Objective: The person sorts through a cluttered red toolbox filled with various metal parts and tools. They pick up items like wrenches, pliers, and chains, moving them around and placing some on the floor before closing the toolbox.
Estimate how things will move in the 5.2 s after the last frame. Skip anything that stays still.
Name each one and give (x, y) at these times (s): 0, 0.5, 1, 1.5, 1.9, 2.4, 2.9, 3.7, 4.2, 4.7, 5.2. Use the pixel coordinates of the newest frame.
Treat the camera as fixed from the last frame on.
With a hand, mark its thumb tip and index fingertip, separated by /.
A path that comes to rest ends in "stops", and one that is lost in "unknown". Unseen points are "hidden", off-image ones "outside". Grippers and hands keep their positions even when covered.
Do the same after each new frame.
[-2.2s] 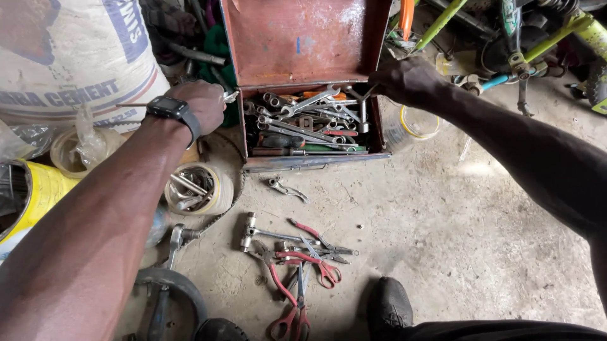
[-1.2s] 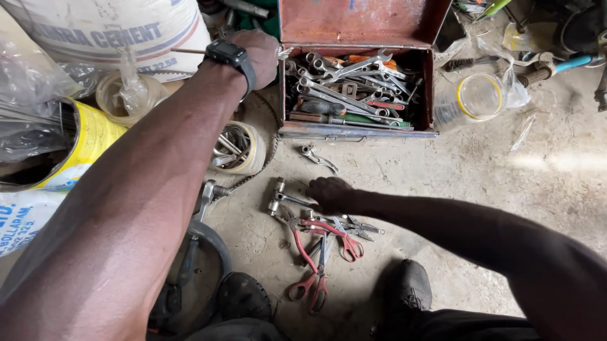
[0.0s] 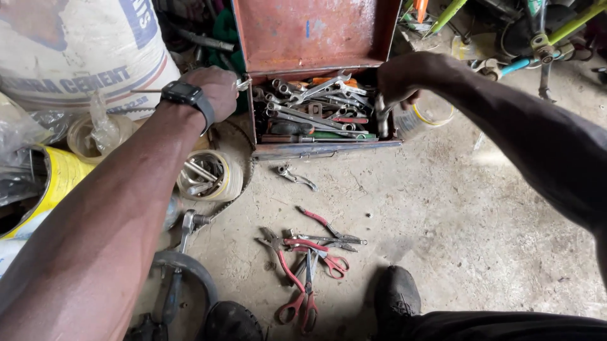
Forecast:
bunch of wrenches with thin rod: (240, 85) (244, 82) (248, 87) (244, 83) (245, 85) (243, 78) (238, 85) (248, 86) (250, 85) (250, 86) (264, 91)
red-handled cutting pliers: (286, 250) (286, 250) (286, 250) (286, 250) (280, 239) (299, 133) (309, 78) (317, 80) stops
red-handled long-nose pliers: (328, 233) (328, 233) (328, 233) (328, 233) (328, 233) (328, 233) (328, 233) (317, 220) (337, 133) (303, 106) (305, 107)
left hand: (225, 94)/(225, 102) (226, 95)/(229, 102) (228, 98)/(227, 109) (224, 93)/(224, 100) (226, 95)/(226, 104) (225, 91)/(223, 97) (218, 96)/(221, 107) (223, 85)/(218, 91) (234, 97)/(231, 105) (240, 86)/(233, 97) (238, 96)/(226, 106)
right hand: (383, 107)/(383, 105) (346, 106)/(342, 108) (316, 183)/(307, 187) (311, 232)/(306, 230) (287, 253)/(278, 216) (309, 150)/(292, 139) (317, 94)/(306, 75) (316, 219)/(312, 205) (320, 130)/(314, 129) (320, 127)/(307, 98) (303, 227)/(289, 228)

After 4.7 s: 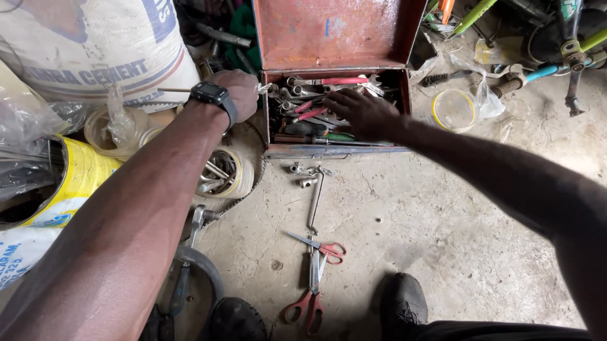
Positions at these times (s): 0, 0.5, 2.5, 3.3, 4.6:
bunch of wrenches with thin rod: (262, 88) (276, 93) (263, 82) (255, 80) (267, 85)
large red-handled scissors: (311, 294) (311, 294) (290, 135) (340, 88) (331, 94)
slim ring spanner: (316, 202) (316, 202) (316, 202) (316, 202) (348, 180)
left hand: (252, 88)/(244, 99) (250, 97)/(238, 107) (246, 92)/(245, 100) (235, 90)/(240, 97) (247, 96)/(243, 104)
right hand: (331, 131)/(319, 101) (310, 231)/(296, 231) (313, 127)/(310, 109) (368, 81)/(365, 78) (356, 195)/(342, 182)

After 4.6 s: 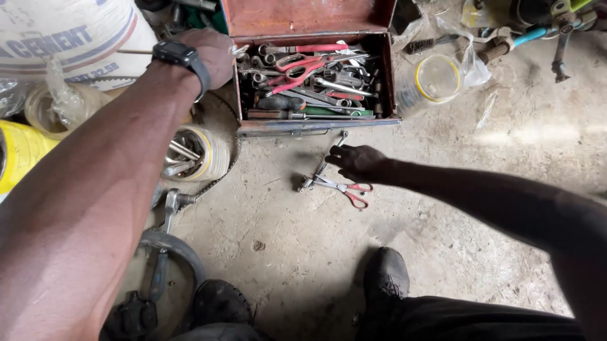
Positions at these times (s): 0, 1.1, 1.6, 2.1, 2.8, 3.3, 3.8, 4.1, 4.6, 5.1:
red and blue metal toolbox: (314, 71) (314, 71) (314, 71) (314, 71) (314, 71) (314, 71) (312, 55) (309, 52) (310, 43) (327, 65)
bunch of wrenches with thin rod: (237, 50) (232, 45) (229, 44) (221, 37) (235, 48) (225, 49) (218, 38) outside outside (236, 37)
small red-handled scissors: (346, 189) (350, 119) (338, 87) (350, 82) stops
short metal socket: (303, 183) (303, 183) (303, 183) (316, 146) hidden hidden hidden hidden hidden hidden
slim ring spanner: (330, 155) (339, 120) (323, 99) hidden hidden hidden hidden hidden hidden hidden
left hand: (214, 62)/(211, 73) (215, 59)/(211, 63) (227, 63)/(232, 71) (213, 34)/(225, 58) (234, 65)/(225, 66) (225, 64)/(214, 55) (218, 44)/(205, 53) outside outside (302, 75)/(298, 56)
right hand: (340, 172)/(326, 158) (338, 111)/(322, 114) (322, 109)/(309, 106) (326, 145)/(308, 149) (371, 147)/(358, 134) (367, 112)/(359, 110) outside outside outside (383, 70)/(391, 66)

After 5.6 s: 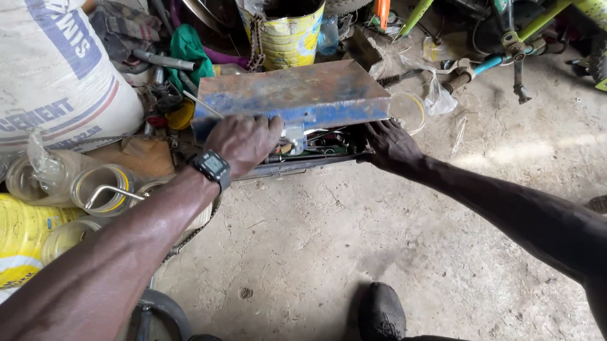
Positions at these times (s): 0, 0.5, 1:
bunch of wrenches with thin rod: (211, 110) (218, 135) (228, 145)
left hand: (269, 134)/(265, 134) (275, 153)/(268, 157) (264, 163)/(251, 154)
right hand: (355, 162)/(361, 128) (357, 150)/(371, 127) (360, 149)/(372, 116)

